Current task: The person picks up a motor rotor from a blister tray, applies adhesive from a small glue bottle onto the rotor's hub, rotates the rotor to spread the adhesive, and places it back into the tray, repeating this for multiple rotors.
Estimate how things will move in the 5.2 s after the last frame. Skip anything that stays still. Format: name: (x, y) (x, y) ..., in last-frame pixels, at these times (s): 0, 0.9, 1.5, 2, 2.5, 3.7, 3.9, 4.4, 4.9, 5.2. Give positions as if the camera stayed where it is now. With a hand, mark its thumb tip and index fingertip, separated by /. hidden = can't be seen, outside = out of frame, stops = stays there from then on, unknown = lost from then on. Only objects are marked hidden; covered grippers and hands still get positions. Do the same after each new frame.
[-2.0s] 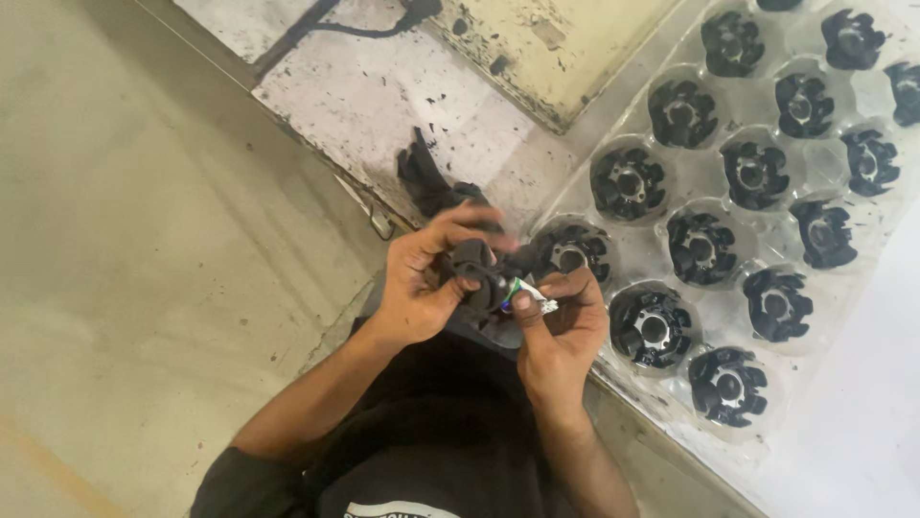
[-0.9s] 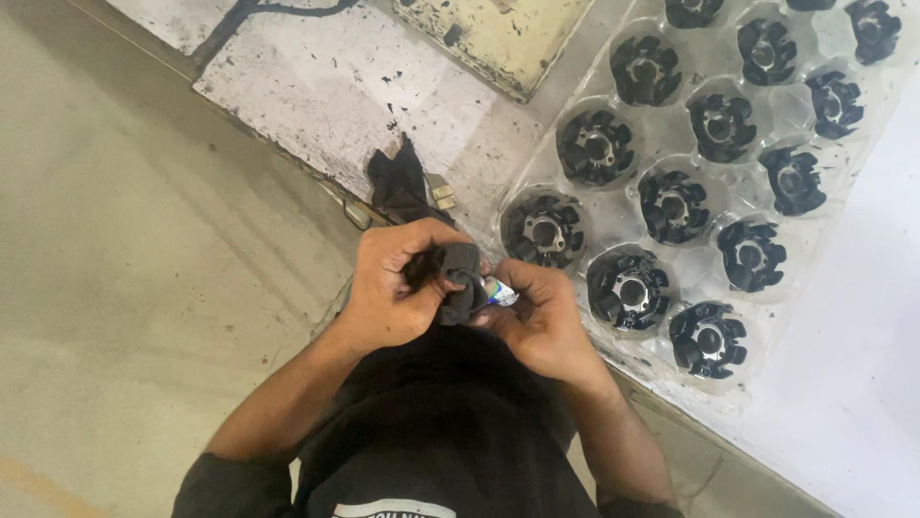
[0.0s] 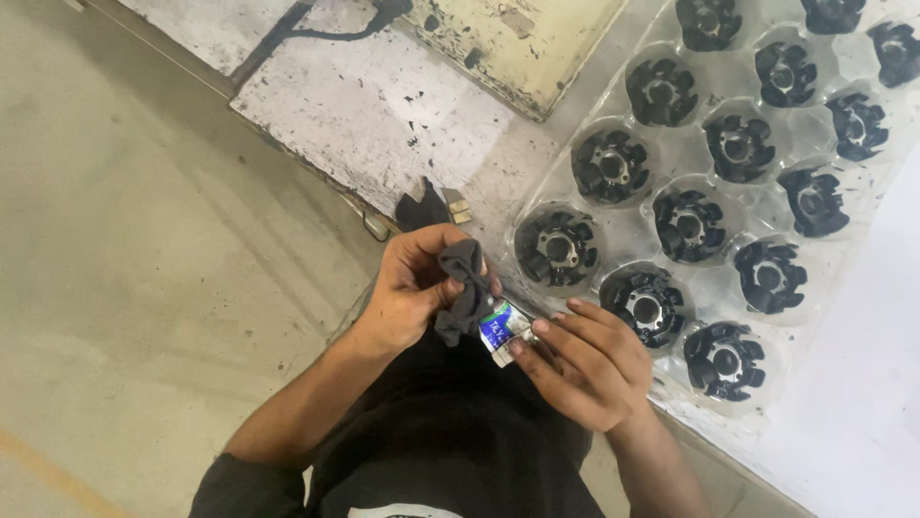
small glue tube with nozzle: (503, 329) (519, 344) (521, 319) (528, 304) (624, 328) (742, 410) (772, 409) (658, 385) (663, 400) (649, 392)
dark cloth rag: (451, 266) (455, 284) (449, 285) (432, 280) (404, 119) stops
black rotor with metal hub: (709, 19) hidden hidden hidden hidden (851, 93) (867, 255) (801, 351) (745, 326) (707, 303)
left hand: (466, 288)/(473, 272) (479, 332)/(502, 340) (459, 300)/(476, 288) (442, 283)/(445, 278) (412, 105)/(434, 54) (822, 111)/(806, 89) (766, 260)/(728, 236) (641, 319)/(659, 265) (614, 312)/(658, 298) (636, 327)/(659, 296)
right hand: (511, 339)/(517, 348) (539, 345)/(517, 314) (528, 321)/(540, 317) (531, 311)/(551, 295) (643, 345)/(642, 318) (760, 431)/(750, 401) (786, 428)/(781, 402) (668, 404)/(675, 378) (658, 405)/(688, 405) (641, 391)/(671, 398)

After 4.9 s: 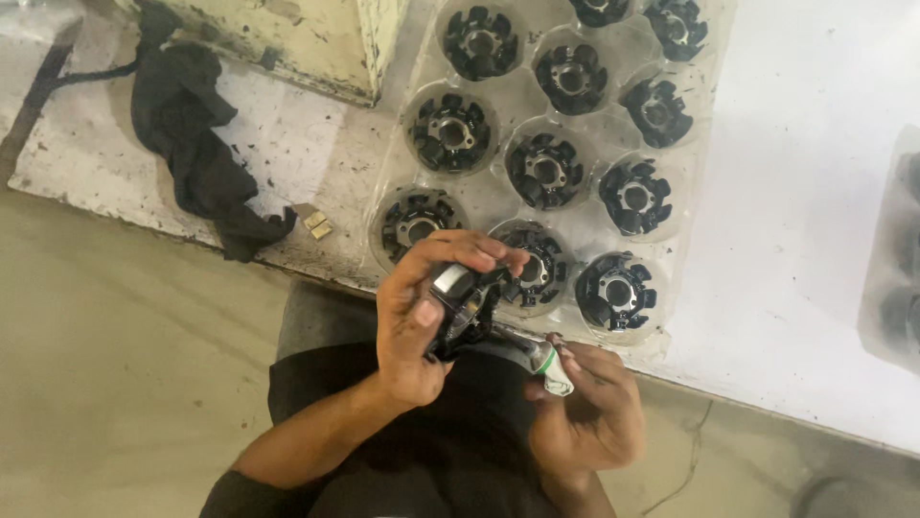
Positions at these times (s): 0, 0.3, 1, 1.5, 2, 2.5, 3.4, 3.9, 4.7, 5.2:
small glue tube with nozzle: (548, 366) (531, 363) (520, 351) (525, 346) (543, 339) (537, 337) (595, 357) (617, 350) (646, 362) (616, 352)
black rotor with metal hub: (463, 305) (457, 299) (458, 291) (451, 277) (456, 272) (459, 275) (486, 178) hidden hidden hidden
black rotor with metal hub: (571, 78) (571, 78) (571, 78) (571, 78) (571, 78) (571, 78) (571, 78) (571, 78) (586, 83) (532, 264)
left hand: (422, 306)/(481, 270) (456, 312)/(479, 268) (465, 296)/(483, 260) (430, 265)/(460, 241) (404, 248)/(448, 223) (414, 248)/(455, 227) (447, 133)/(495, 141) unknown
right hand: (546, 371)/(569, 363) (523, 363)/(551, 362) (515, 350)/(541, 352) (527, 346)/(541, 346) (535, 337)/(562, 342) (532, 345)/(555, 338) (576, 356)/(613, 362) (612, 365)/(643, 348) (642, 377)/(687, 354) (610, 372)/(634, 367)

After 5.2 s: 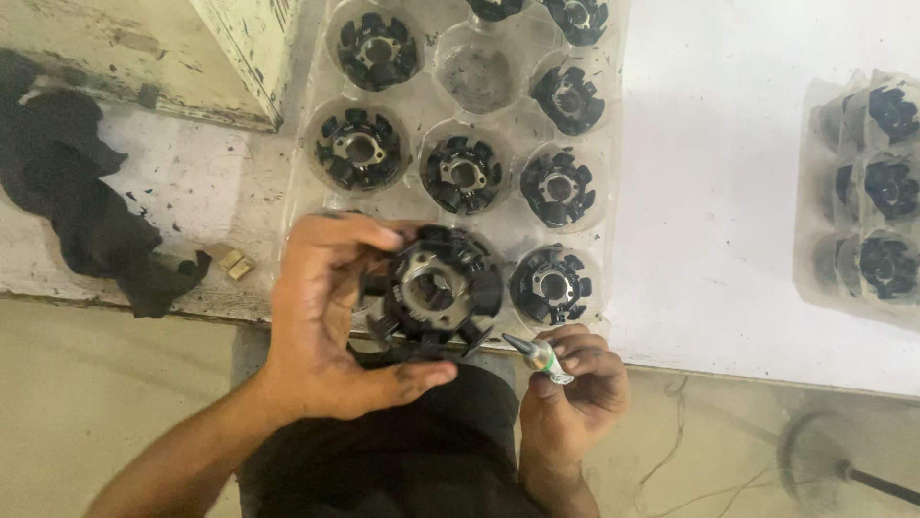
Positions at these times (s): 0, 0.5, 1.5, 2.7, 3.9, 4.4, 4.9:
small glue tube with nozzle: (543, 358) (465, 388) (428, 389) (467, 378) (537, 371) (566, 374) (658, 365)
black rotor with metal hub: (431, 288) (340, 323) (339, 340) (395, 324) hidden (479, 74) (479, 74)
black rotor with metal hub: (496, 6) hidden hidden hidden hidden hidden (538, 52)
left hand: (441, 356)/(385, 244) (270, 343)/(325, 265) (318, 354)/(359, 309) (334, 305)/(380, 274) unknown
right hand: (538, 382)/(565, 371) (454, 389)/(486, 404) (434, 387)/(444, 398) (466, 378)/(485, 387) (528, 385)/(565, 387) (572, 394)/(594, 373) (647, 380)/(676, 371)

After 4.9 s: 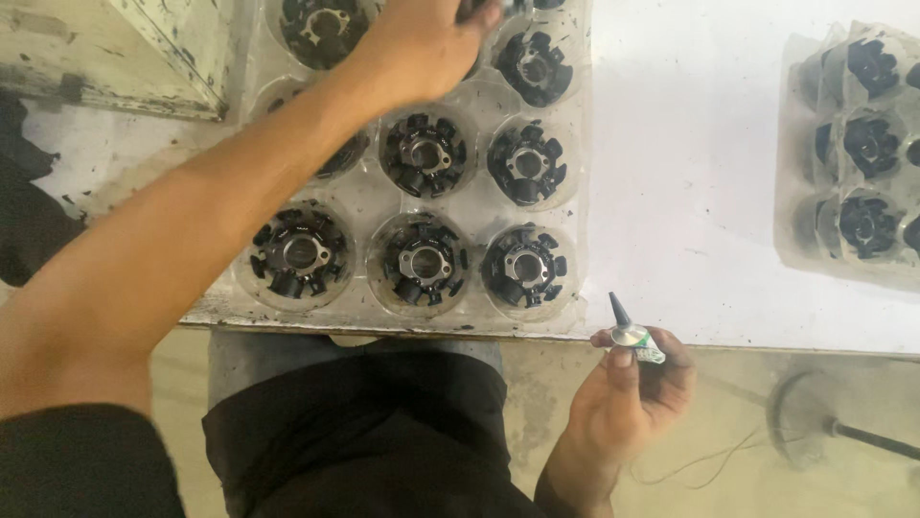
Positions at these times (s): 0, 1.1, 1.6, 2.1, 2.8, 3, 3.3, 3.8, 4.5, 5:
small glue tube with nozzle: (632, 337) (471, 328) (409, 366) (364, 395) (405, 400) (395, 393) (379, 387) (378, 380) (396, 377) (387, 373)
black rotor with metal hub: (492, 9) (337, 384) (300, 363) (286, 294) (231, 346) (223, 365) (229, 357) (224, 338) (286, 313) (299, 318)
left hand: (493, 25)/(479, 30) (398, 428)/(269, 365) (298, 426)/(262, 286) (182, 293)/(297, 221) (189, 373)/(270, 302) (205, 381)/(272, 313) (219, 365)/(272, 309) (201, 344)/(259, 295) (223, 299)/(274, 259) (243, 292)/(291, 265)
right hand: (622, 353)/(651, 341) (456, 356)/(491, 327) (398, 388)/(435, 355) (363, 420)/(398, 379) (402, 392)/(422, 397) (394, 394)/(410, 397) (388, 387)/(395, 388) (389, 385)/(393, 384) (388, 376)/(414, 383) (392, 371)/(396, 376)

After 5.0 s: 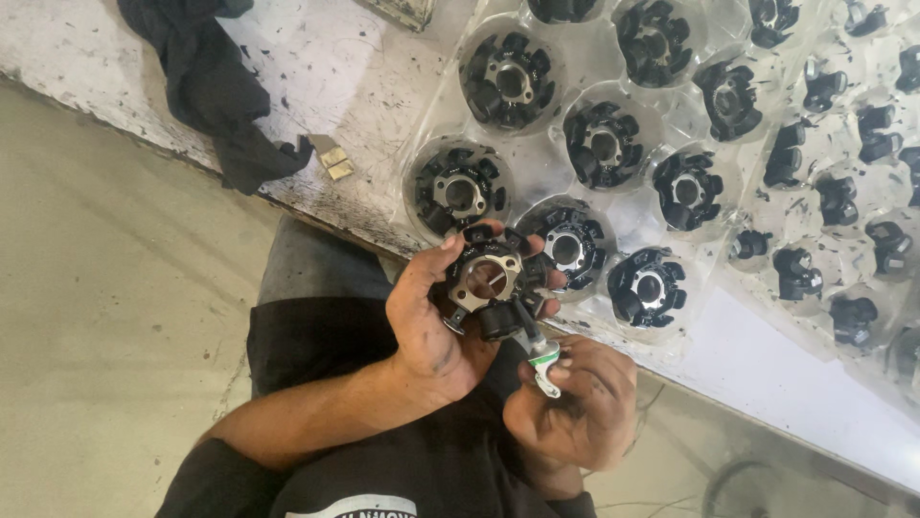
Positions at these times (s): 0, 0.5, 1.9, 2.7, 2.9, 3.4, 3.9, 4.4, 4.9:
small glue tube with nozzle: (542, 358) (547, 368) (683, 371) (687, 391) (650, 387) (574, 386) (568, 374) (581, 376) (592, 388)
black rotor with metal hub: (726, 98) (726, 98) (749, 121) (662, 310) (561, 260) (537, 323) (529, 308) (532, 303) (529, 301)
left hand: (451, 238)/(498, 228) (454, 241)/(506, 238) (741, 94)/(727, 91) (650, 363)/(660, 226) (533, 278)/(563, 199) (558, 345)/(571, 296) (557, 321)/(573, 283) (538, 303)/(559, 267) (498, 272)/(547, 246)
right hand: (538, 357)/(560, 367) (538, 361)/(570, 376) (683, 388)/(703, 375) (704, 420)/(701, 393) (646, 391)/(674, 399) (566, 385)/(593, 399) (569, 377)/(588, 381) (575, 381)/(601, 387) (586, 383)/(612, 404)

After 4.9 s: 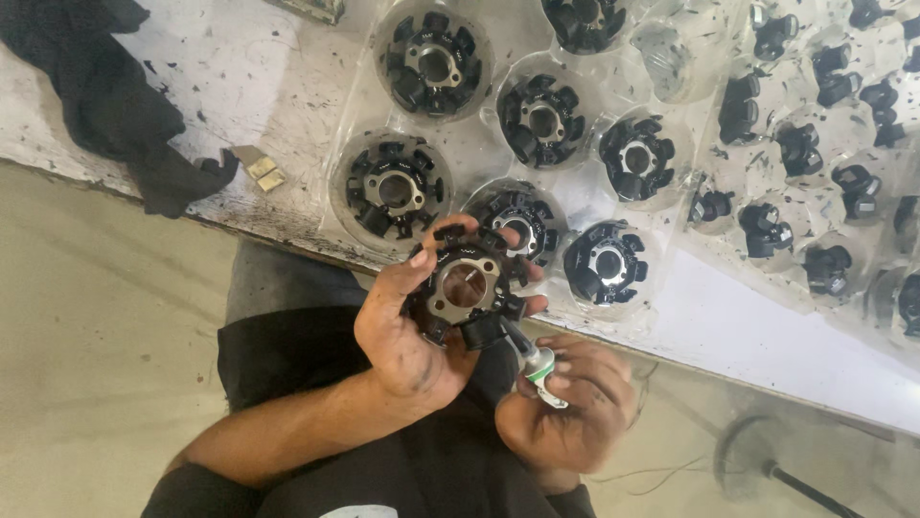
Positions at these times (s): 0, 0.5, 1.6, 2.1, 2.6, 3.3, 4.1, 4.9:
small glue tube with nozzle: (539, 367) (532, 361) (666, 378) (674, 344) (703, 349) (592, 370) (507, 372) (508, 351)
black rotor with metal hub: (467, 283) (471, 286) (629, 74) (670, 68) stops
black rotor with metal hub: hidden hidden hidden hidden hidden (525, 257) (459, 311) (454, 274)
left hand: (414, 256)/(469, 223) (428, 249)/(476, 230) (662, 38)/(665, 42) unknown
right hand: (535, 363)/(558, 382) (531, 356)/(551, 373) (657, 390)/(686, 392) (669, 350)/(691, 357) (688, 360)/(724, 346) (580, 370)/(619, 375) (497, 372)/(523, 379) (511, 360)/(527, 356)

